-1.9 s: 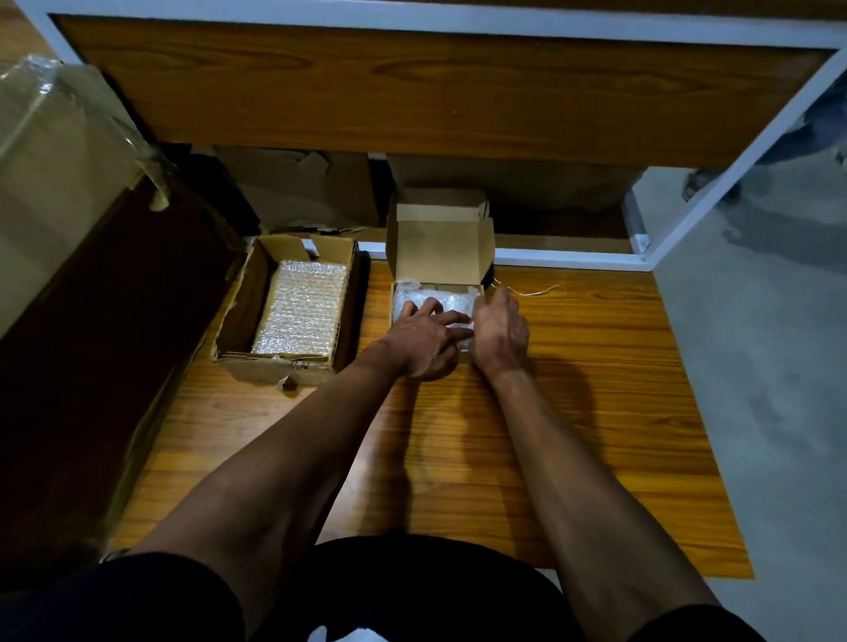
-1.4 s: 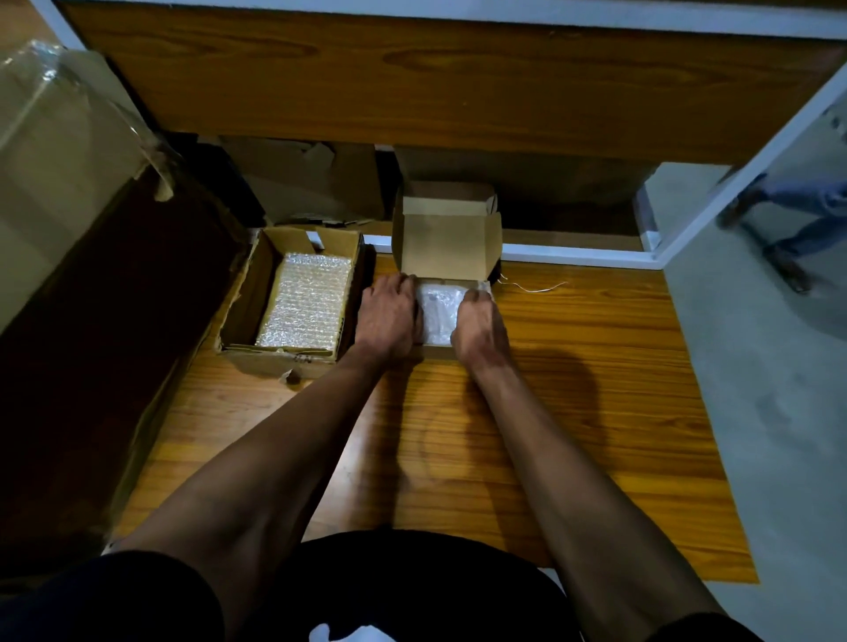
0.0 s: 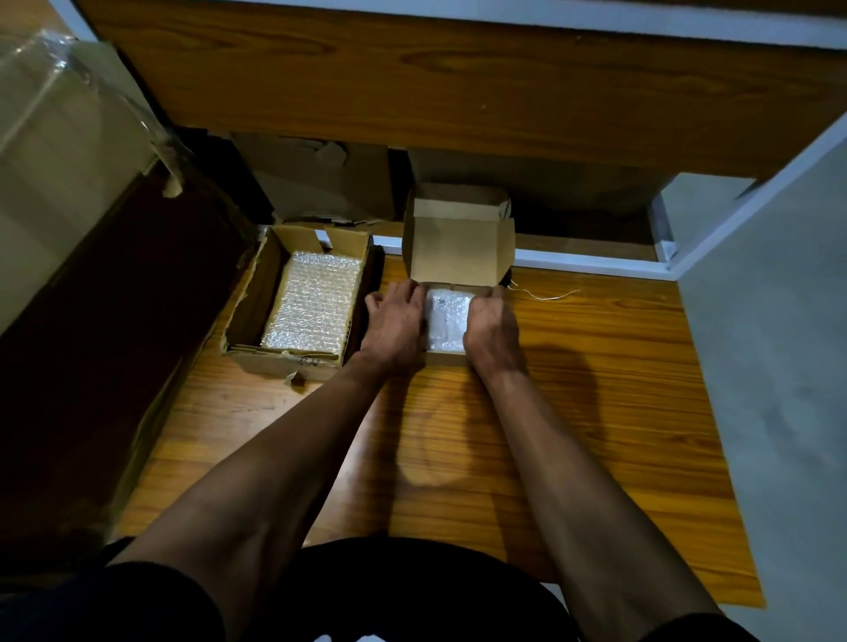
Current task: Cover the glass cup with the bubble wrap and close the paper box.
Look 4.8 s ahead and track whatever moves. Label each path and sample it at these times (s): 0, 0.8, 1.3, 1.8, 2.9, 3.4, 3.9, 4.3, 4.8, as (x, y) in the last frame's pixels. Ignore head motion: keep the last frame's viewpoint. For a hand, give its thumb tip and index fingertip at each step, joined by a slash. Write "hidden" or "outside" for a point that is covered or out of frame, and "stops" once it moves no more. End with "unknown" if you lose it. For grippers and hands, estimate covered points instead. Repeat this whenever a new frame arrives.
left hand: (424, 352)/(419, 292) (427, 312)/(414, 300) (431, 311)/(413, 301) (423, 321)/(414, 294) (420, 326)/(403, 331) (425, 328)/(407, 327) (427, 342)/(406, 336) (432, 352)/(407, 339) (441, 374)/(436, 356)
right hand: (487, 316)/(486, 310) (474, 324)/(492, 310) (472, 327)/(491, 303) (482, 333)/(498, 309) (499, 337)/(501, 339) (499, 338)/(502, 321) (487, 336)/(497, 356) (475, 331)/(497, 355) (466, 370)/(467, 359)

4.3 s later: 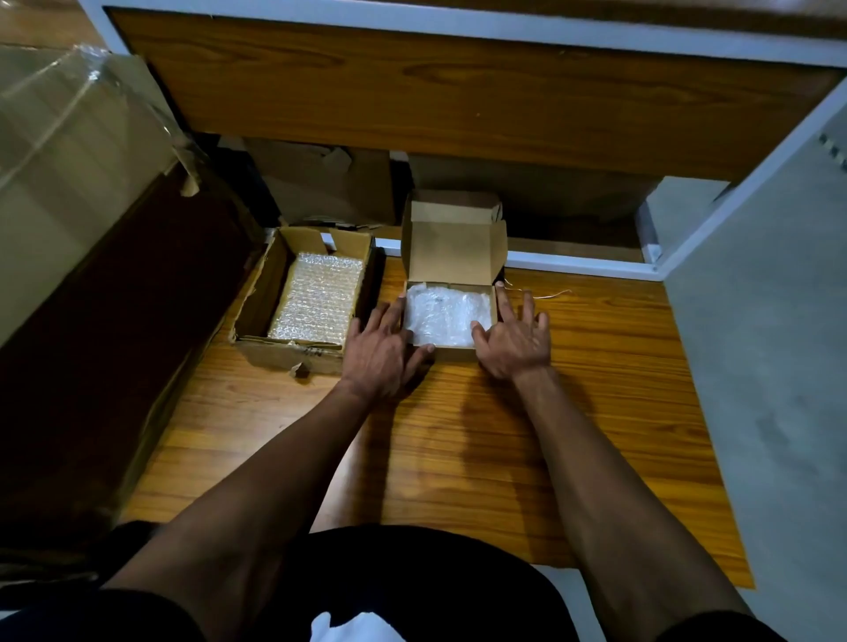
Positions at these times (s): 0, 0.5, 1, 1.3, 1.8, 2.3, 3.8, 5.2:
left hand: (430, 343)/(406, 333) (439, 364)/(434, 348) (439, 357)/(430, 346) (434, 332)/(424, 333) (423, 308)/(408, 301) (426, 294)/(409, 303) (425, 312)/(411, 307) (414, 327)/(410, 321)
right hand: (472, 324)/(493, 349) (463, 362)/(464, 351) (459, 360)/(460, 347) (457, 340)/(461, 336) (448, 335)/(467, 287) (443, 335)/(467, 285) (444, 336)/(472, 290) (484, 336)/(482, 304)

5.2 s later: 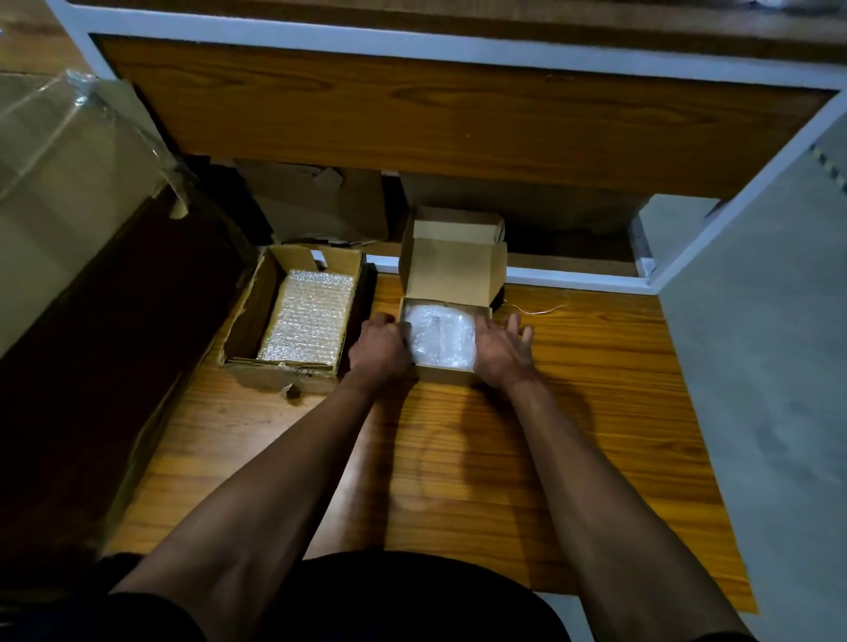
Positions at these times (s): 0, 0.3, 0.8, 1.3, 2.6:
left hand: (409, 346)/(405, 340) (400, 355)/(403, 335) (417, 352)/(396, 349) (412, 372)/(406, 358) (446, 350)/(432, 307)
right hand: (479, 355)/(477, 321) (482, 366)/(475, 311) (474, 363)/(477, 357) (465, 385)/(469, 373) (438, 350)/(460, 306)

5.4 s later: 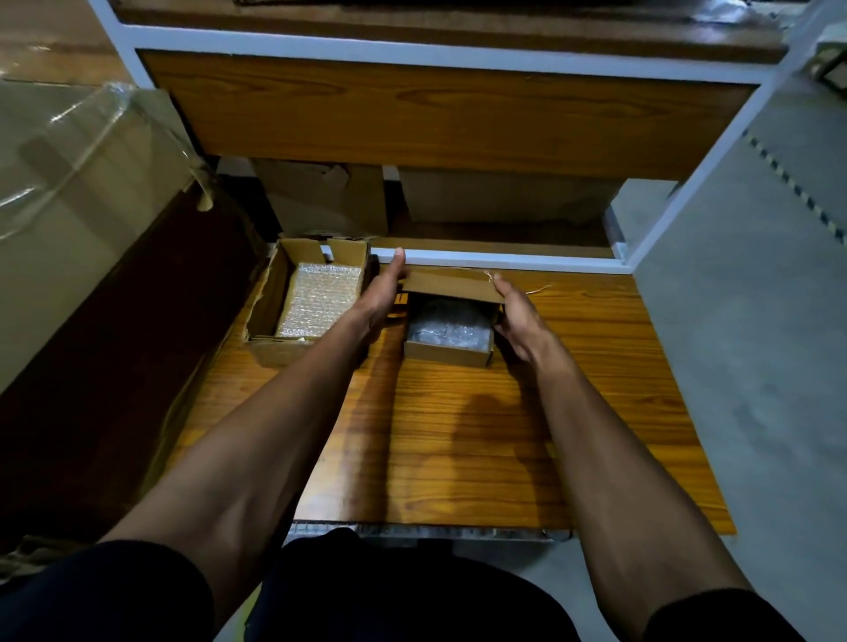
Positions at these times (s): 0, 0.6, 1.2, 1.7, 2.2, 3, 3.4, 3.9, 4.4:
small brown paper box with hinged lid: (450, 315) (453, 325) (452, 332) (452, 332) (453, 331) (454, 329) (453, 319) (453, 299) (454, 296)
left hand: (404, 251)/(420, 276) (418, 311)/(412, 302) (414, 325)/(398, 337) (415, 334)/(403, 342) (415, 333)/(403, 344) (414, 368)/(418, 315) (416, 353)/(424, 314) (428, 337)/(436, 294) (425, 334)/(436, 285)
right hand: (492, 271)/(486, 280) (486, 330)/(498, 311) (483, 340)/(501, 341) (481, 348)/(498, 352) (483, 352)/(498, 352) (484, 370)/(488, 320) (485, 354)/(482, 313) (485, 335)/(474, 299) (496, 337)/(476, 292)

